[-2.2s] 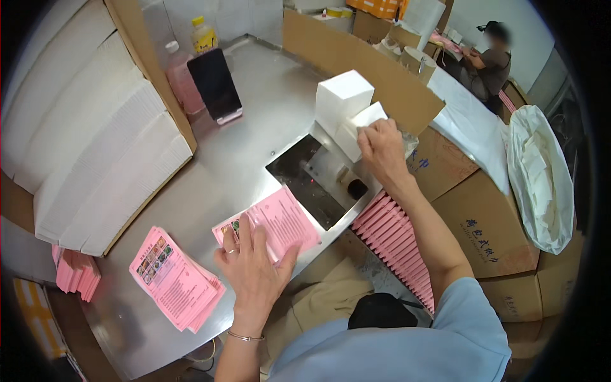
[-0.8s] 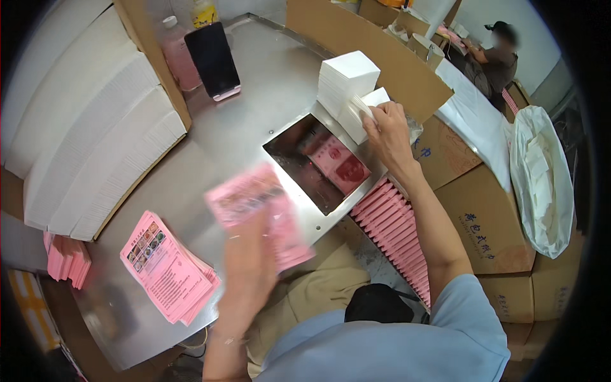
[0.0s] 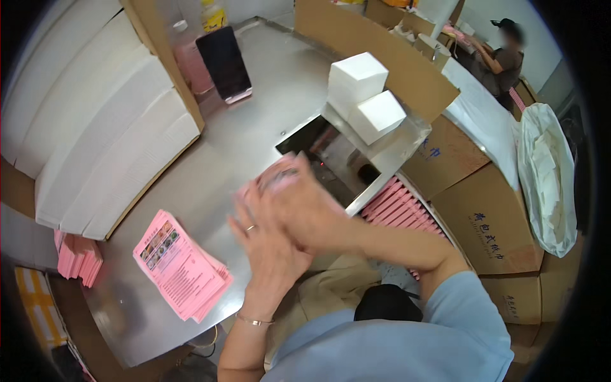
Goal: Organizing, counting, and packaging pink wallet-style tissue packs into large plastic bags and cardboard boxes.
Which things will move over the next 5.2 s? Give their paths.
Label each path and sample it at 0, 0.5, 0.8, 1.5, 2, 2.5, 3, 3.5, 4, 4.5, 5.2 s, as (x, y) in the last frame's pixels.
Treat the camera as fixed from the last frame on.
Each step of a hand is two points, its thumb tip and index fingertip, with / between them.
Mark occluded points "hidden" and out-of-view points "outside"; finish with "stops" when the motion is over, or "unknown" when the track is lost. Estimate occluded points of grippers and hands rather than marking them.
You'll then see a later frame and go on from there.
pink printed tissue wallet: (286, 193) (283, 210) (304, 224) (336, 153) (360, 173) hidden hidden hidden hidden hidden hidden
pink printed tissue wallet: (178, 264) (178, 264) (178, 264) (182, 254) (295, 213) (303, 220) (294, 214) (311, 207) (284, 194) (353, 155) hidden
folded white tissues: (381, 111) (382, 112) (348, 134) hidden hidden hidden hidden hidden hidden hidden hidden
folded white tissues: hidden hidden hidden (383, 115) (381, 113) (370, 117) hidden hidden hidden hidden hidden
folded white tissues: hidden hidden hidden hidden hidden hidden (374, 120) (389, 114) hidden hidden hidden
left hand: (308, 239)/(282, 200) (302, 228)/(279, 202) (308, 251)/(295, 223) (202, 279)/(195, 264) (299, 235)/(297, 222) (306, 244)/(297, 229) (292, 234)/(268, 198) (301, 238)/(281, 212) (297, 241)/(282, 198) (187, 276)/(172, 259) (147, 278)/(135, 263)
right hand: (293, 218)/(281, 200) (374, 127)/(378, 125) (365, 161)/(355, 140) (350, 155)/(347, 142) (375, 126)/(377, 121) (370, 139)/(367, 120) (287, 213)/(291, 202) (374, 132)/(377, 129) (287, 219)/(284, 206) (394, 151)/(393, 145) (458, 102)/(460, 105)

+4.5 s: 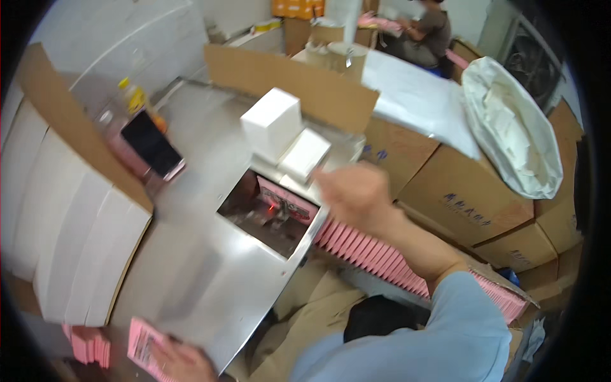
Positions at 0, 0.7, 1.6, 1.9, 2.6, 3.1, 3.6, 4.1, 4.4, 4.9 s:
large clear plastic bag: hidden (413, 98) (161, 301) (159, 311) (162, 291) (165, 304) (134, 257) (160, 278) (164, 282) (184, 280)
left hand: (182, 342)/(165, 330) (151, 350)/(137, 338) (155, 371)/(138, 368) (200, 345)/(174, 332) (192, 309)/(183, 305) (192, 327)/(171, 319) (149, 347)/(124, 335) (149, 347)/(144, 334) (148, 349)/(148, 337) (215, 324)/(217, 308)
right hand: (327, 182)/(323, 177) (395, 94)/(399, 96) (198, 343)/(189, 338) (215, 311)/(194, 299) (191, 287)/(173, 267) (210, 280)/(198, 267) (217, 220)/(203, 199) (234, 234)/(227, 221) (226, 233)/(228, 231) (472, 282)/(487, 269)

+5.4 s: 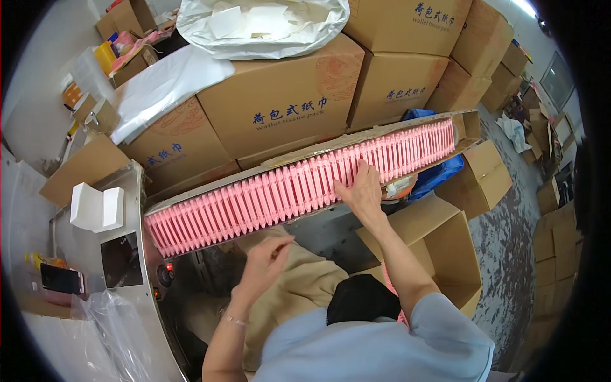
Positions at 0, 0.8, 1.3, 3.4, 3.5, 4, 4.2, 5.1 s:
large clear plastic bag: (115, 339) (115, 339) (115, 339) (115, 339) (115, 339) (115, 339) (118, 361) (120, 381)
row of pink tissue packs: (286, 194) (286, 194) (279, 196) (191, 339) (171, 373) (135, 373) (130, 377) (110, 315)
left hand: (287, 251)/(288, 239) (320, 206)/(274, 192) (287, 216)/(275, 196) outside outside outside outside outside
right hand: (339, 182)/(362, 159) (341, 180)/(367, 155) (343, 178)/(367, 155) (226, 305)/(211, 236) (193, 343)/(162, 289) (121, 328)/(126, 296) (130, 330)/(114, 299) (133, 316)/(135, 309)

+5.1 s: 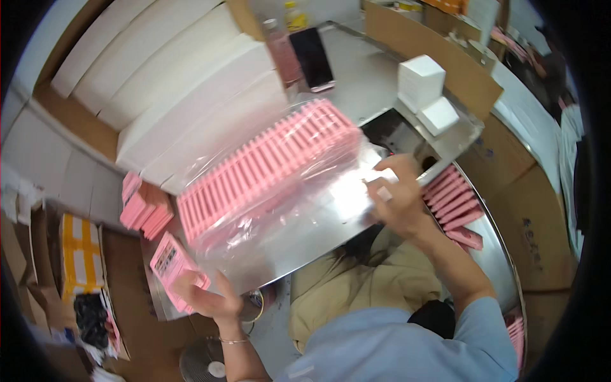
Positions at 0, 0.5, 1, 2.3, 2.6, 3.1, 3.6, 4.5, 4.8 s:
large clear plastic bag: (277, 191) (380, 188) stops
row of pink tissue packs: (516, 339) (516, 339) (473, 359) (491, 286) (491, 286) (492, 288) (490, 286) (494, 284) (488, 295)
left hand: (214, 264)/(202, 262) (361, 210)/(363, 191) (465, 330)/(483, 320) (469, 254)/(472, 214) (467, 254)/(471, 214) (465, 250)/(471, 210) (465, 247)/(469, 209) (477, 264)/(486, 219) (472, 274)/(480, 231)
right hand: (364, 181)/(377, 183) (479, 242)/(495, 225) unknown

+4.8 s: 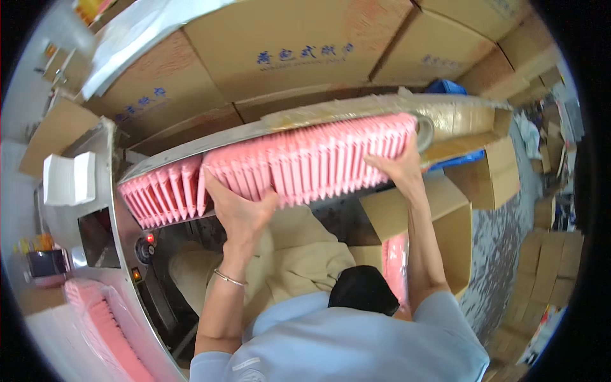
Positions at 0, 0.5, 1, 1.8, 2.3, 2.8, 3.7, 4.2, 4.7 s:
large clear plastic bag: (110, 327) (110, 327) (110, 327) (122, 369) (131, 362) (122, 357) (95, 371) (97, 370) (64, 284)
row of pink tissue packs: (108, 329) (108, 329) (108, 329) (103, 369) (111, 361) (100, 357) outside hidden (77, 324)
row of pink tissue packs: (310, 160) (187, 300) (171, 359) (139, 349) (155, 347) (131, 344) (85, 340) (95, 349) (50, 271)
left hand: (259, 189)/(204, 166) (213, 333)/(165, 340) outside outside outside outside unknown
right hand: (368, 157)/(392, 123) (278, 248)/(293, 155) (160, 345)/(114, 291) (115, 305)/(103, 282) (146, 288)/(130, 287) (119, 253)/(118, 246) outside/(77, 365) unknown

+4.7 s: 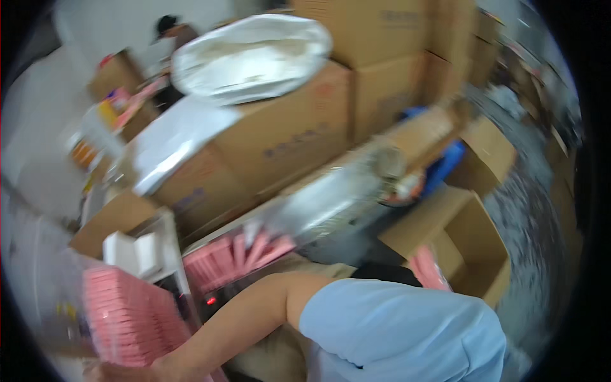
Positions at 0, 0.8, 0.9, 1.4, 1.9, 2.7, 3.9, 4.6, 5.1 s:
pink printed tissue wallet: outside outside outside outside outside outside (204, 339) (193, 346) (213, 327)
large clear plastic bag: (132, 320) (491, 241) (470, 253) (446, 264) hidden hidden hidden hidden hidden
row of pink tissue packs: (113, 313) (491, 241) (470, 253) (446, 264) hidden hidden hidden hidden hidden
small bunch of pink tissue packs: (234, 258) (234, 258) (234, 258) (234, 258) (229, 256) (206, 280) stops
roll of clear tape: (389, 162) (389, 162) (389, 162) (389, 162) (359, 182) (259, 254) stops
folded white tissues: hidden hidden hidden hidden hidden hidden hidden (155, 244) (158, 286)
left hand: (147, 305)/(142, 285) (393, 291)/(396, 263) (370, 286)/(372, 268) (308, 266)/(311, 253) (281, 248)/(268, 225) outside (213, 348)/(204, 349) (209, 345)/(189, 352) (219, 339)/(194, 337)
right hand: outside/(117, 380) (494, 240)/(494, 240) (477, 257)/(475, 257) (449, 214)/(449, 208) (374, 171)/(378, 169) (216, 298)/(209, 298) (161, 252)/(147, 250) (163, 259)/(159, 251) (179, 283)/(165, 284)

